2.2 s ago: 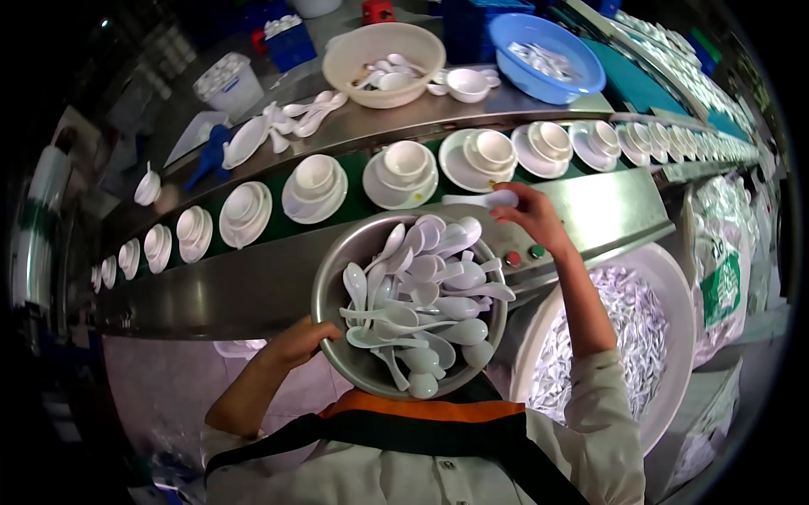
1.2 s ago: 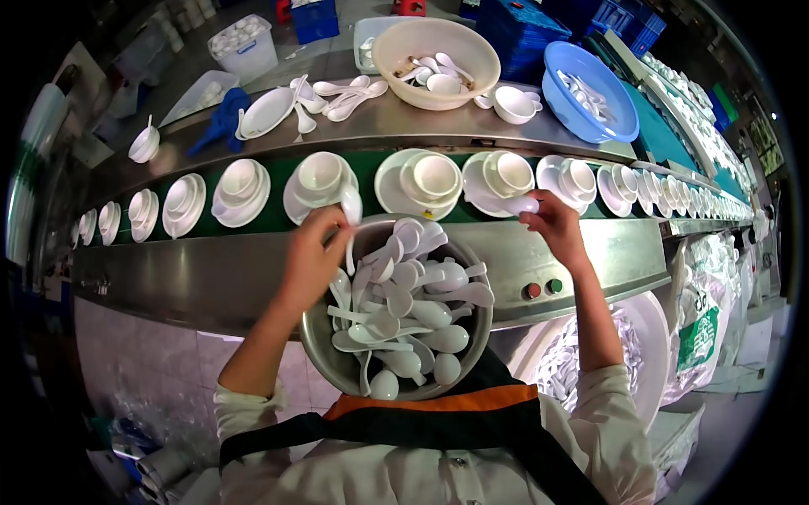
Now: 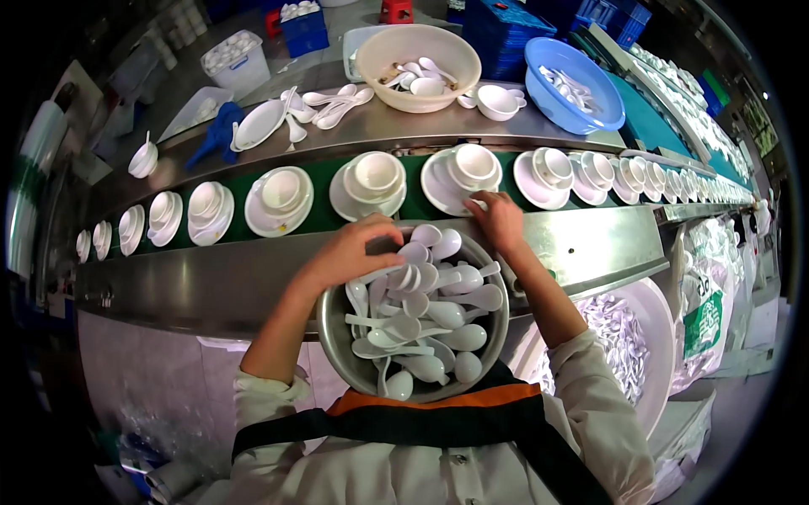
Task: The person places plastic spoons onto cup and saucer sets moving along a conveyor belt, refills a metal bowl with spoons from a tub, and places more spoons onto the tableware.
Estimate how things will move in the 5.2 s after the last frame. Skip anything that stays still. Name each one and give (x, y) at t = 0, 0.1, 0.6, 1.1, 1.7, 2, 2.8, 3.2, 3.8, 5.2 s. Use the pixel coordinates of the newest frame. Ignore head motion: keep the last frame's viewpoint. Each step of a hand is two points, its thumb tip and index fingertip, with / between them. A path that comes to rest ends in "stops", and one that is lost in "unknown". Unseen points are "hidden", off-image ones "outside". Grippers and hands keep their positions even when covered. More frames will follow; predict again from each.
white plastic spoon: hidden hidden (464, 229) (505, 225) (517, 190) (517, 190) (517, 190) (517, 190) (517, 190) hidden
white plastic spoon: hidden hidden hidden (538, 260) (538, 260) (554, 256) (539, 186) (529, 188) (516, 190) hidden
white plastic spoon: hidden hidden hidden hidden hidden hidden hidden hidden (567, 186) (549, 192)
left hand: (398, 269)/(400, 251) (404, 273)/(401, 259) (436, 257)/(441, 239) (470, 250)/(466, 243) (408, 185)/(397, 176) (394, 187)/(384, 179) (550, 189)/(551, 187) (485, 255)/(476, 244) (490, 259)/(486, 240) (485, 286)/(487, 273)
right hand: (463, 206)/(472, 192) (459, 211)/(461, 191) (517, 207)/(517, 197) (528, 210)/(523, 197) (556, 192)/(556, 192) (584, 240)/(586, 235) (560, 218)/(545, 213) (547, 196)/(553, 198) (577, 199)/(576, 185) (550, 270)/(550, 247)

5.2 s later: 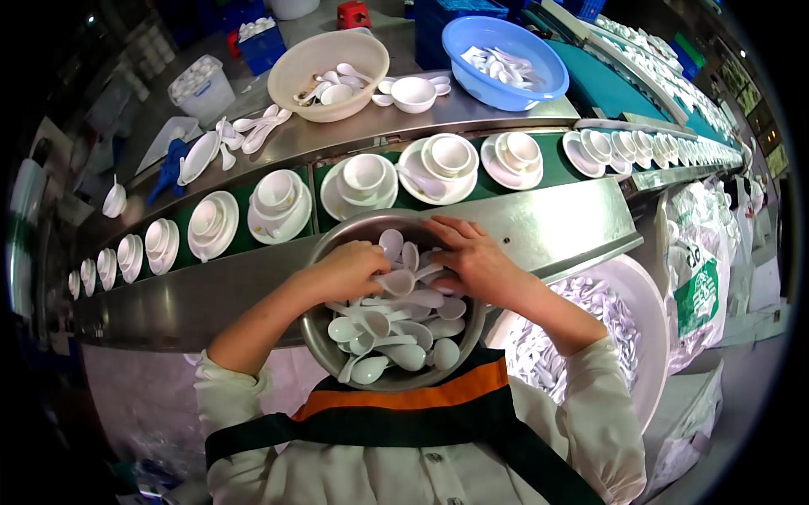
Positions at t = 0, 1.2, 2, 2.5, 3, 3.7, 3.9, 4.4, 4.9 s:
white plastic spoon: hidden hidden (315, 193) (343, 184) (357, 174) hidden hidden hidden hidden
white plastic spoon: hidden hidden (393, 244) (463, 150) (486, 188) hidden hidden hidden hidden
white plastic spoon: hidden hidden hidden hidden hidden hidden (407, 216) (434, 174) hidden
white plastic spoon: hidden hidden hidden hidden hidden hidden (375, 324) (391, 317) (445, 273)
left hand: (377, 291)/(379, 277) (408, 246)/(400, 213) (318, 200)/(330, 197) (344, 196)/(346, 190) (359, 181)/(365, 181) (390, 243)/(380, 239) (372, 318)/(369, 307) (370, 323)/(368, 315) (425, 284)/(416, 278)
right hand: (438, 270)/(430, 245) (516, 193)/(512, 189) (397, 240)/(389, 233) (462, 159)/(452, 146) (481, 197)/(480, 182) (402, 256)/(384, 249) (440, 238)/(431, 218) (444, 188)/(453, 178) (460, 188)/(474, 174)

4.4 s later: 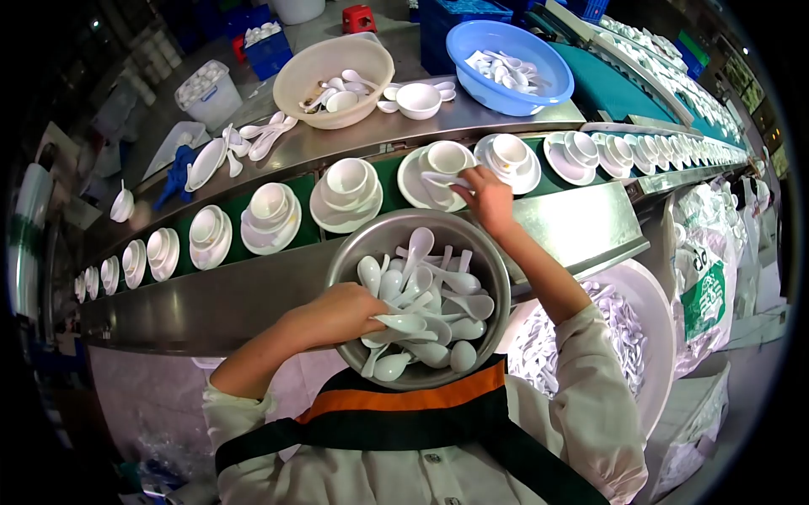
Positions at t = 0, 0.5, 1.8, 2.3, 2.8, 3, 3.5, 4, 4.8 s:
white plastic spoon: (402, 323) (456, 278) hidden hidden hidden hidden hidden hidden hidden
white plastic spoon: hidden hidden hidden hidden (510, 196) (504, 181) (443, 194) hidden hidden
white plastic spoon: hidden hidden hidden hidden (428, 271) (441, 232) (430, 231) (463, 209) (454, 190)
left hand: (381, 328)/(378, 321) (436, 289)/(427, 283) (446, 269)/(447, 255) (409, 284)/(418, 269) (407, 280)/(409, 269) (417, 242)/(422, 231) (408, 209)/(416, 203) (434, 197)/(429, 190) (402, 267)/(402, 252)
right hand: (454, 194)/(462, 184) (469, 194)/(483, 180) (513, 182)/(514, 183) (456, 290)/(451, 270) (534, 193)/(535, 190) (508, 186)/(514, 182) (513, 192)/(512, 184) (489, 213)/(482, 212) (453, 252)/(445, 239)

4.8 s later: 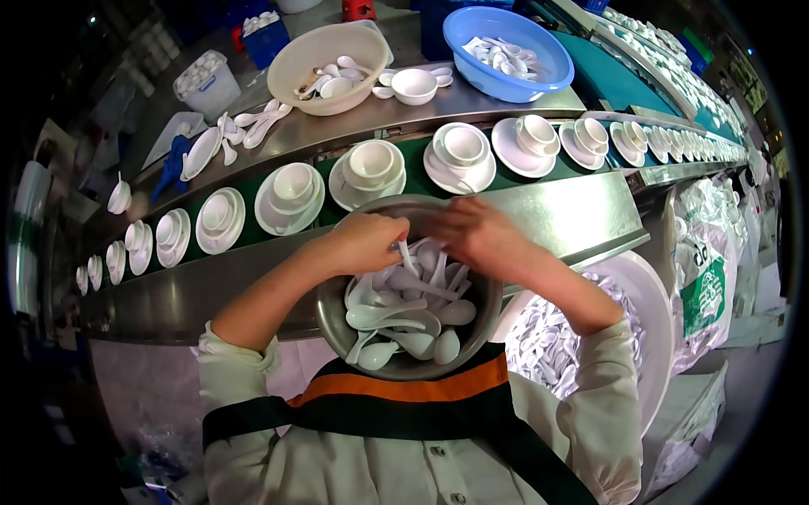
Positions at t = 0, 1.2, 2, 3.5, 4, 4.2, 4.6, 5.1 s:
white plastic spoon: hidden hidden (454, 219) (457, 197) (512, 177) (492, 168) (432, 180) hidden
left hand: (397, 254)/(397, 240) (410, 286)/(419, 253) (456, 181)/(458, 192) (455, 182)/(456, 188) (406, 244)/(398, 218) (383, 304)/(406, 247) (379, 300)/(393, 274) (371, 252)/(368, 248)
right hand: (449, 240)/(440, 227) (528, 179)/(528, 177) (475, 198)/(468, 188) (478, 208)/(471, 195) (519, 172)/(518, 173) (498, 169)/(507, 170) (444, 303)/(439, 285) (493, 173)/(494, 175)

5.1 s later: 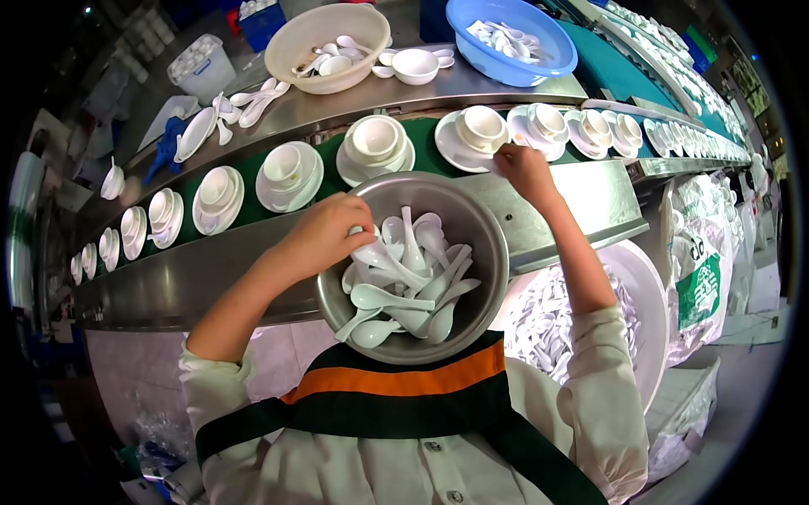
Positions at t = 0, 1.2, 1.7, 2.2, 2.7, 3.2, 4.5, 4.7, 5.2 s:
white plastic spoon: (377, 255) (363, 182) (342, 179) (314, 193) (261, 205) (261, 205) hidden hidden hidden
white plastic spoon: hidden hidden hidden hidden (422, 217) (518, 138) hidden hidden hidden
white plastic spoon: hidden hidden hidden hidden (407, 299) (355, 137) hidden hidden hidden
white plastic spoon: hidden hidden hidden hidden hidden hidden (418, 234) (428, 225) (364, 189)
white plastic spoon: hidden hidden hidden hidden hidden hidden (508, 277) (537, 202) (555, 138)
left hand: (370, 238)/(366, 234) (336, 178)/(344, 174) (320, 179)/(328, 174) (307, 180)/(297, 161) (386, 306)/(390, 297) (363, 153)/(359, 157) (409, 249)/(395, 246) (424, 237)/(404, 241) (371, 164)/(378, 194)
right hand: (498, 156)/(499, 157) (434, 210)/(419, 203) (462, 173)/(467, 164) (431, 155)/(437, 146) (456, 197)/(450, 195) (525, 141)/(527, 147) (441, 264)/(431, 231) (463, 246)/(459, 224) (536, 152)/(538, 148)

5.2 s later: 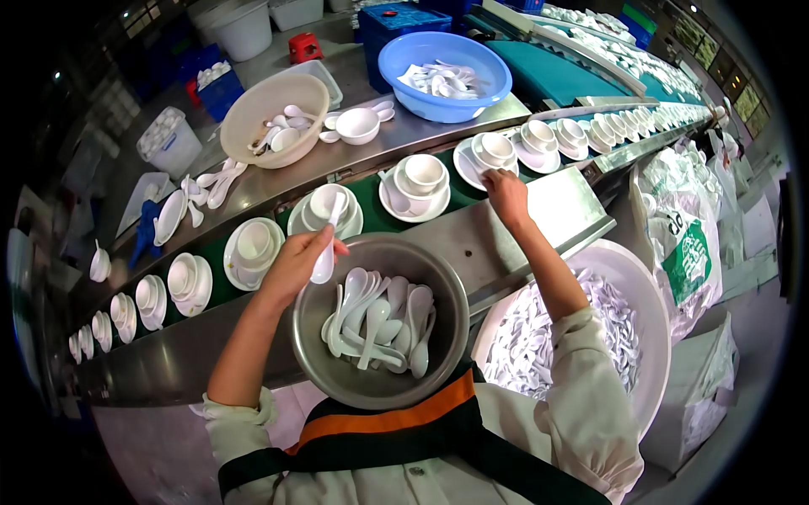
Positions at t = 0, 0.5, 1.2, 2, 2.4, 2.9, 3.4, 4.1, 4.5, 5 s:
white plastic spoon: (327, 250) (304, 257) (299, 243) hidden hidden hidden hidden hidden hidden hidden
white plastic spoon: (480, 169) (476, 186) (476, 186) hidden hidden hidden hidden hidden hidden hidden
white plastic spoon: hidden hidden hidden hidden hidden (395, 269) (417, 195) hidden hidden hidden
white plastic spoon: hidden hidden hidden hidden (361, 294) (356, 290) (293, 210) (253, 245) (342, 213) hidden
left hand: (329, 227)/(342, 252) (306, 238)/(315, 244) (295, 235)/(293, 241) (270, 251)/(260, 239) (348, 313)/(344, 297) (362, 313)/(357, 296) (302, 206)/(305, 218) (259, 244)/(257, 250) (326, 192)/(340, 198) (375, 340)/(372, 285)
right hand: (486, 182)/(487, 177) (390, 219)/(385, 212) (400, 332)/(351, 298) (462, 182)/(466, 188) (393, 205)/(406, 198) (411, 285)/(405, 267) (430, 201)/(433, 190) (456, 194)/(457, 184) (440, 188)/(448, 183) (494, 177)/(493, 181)

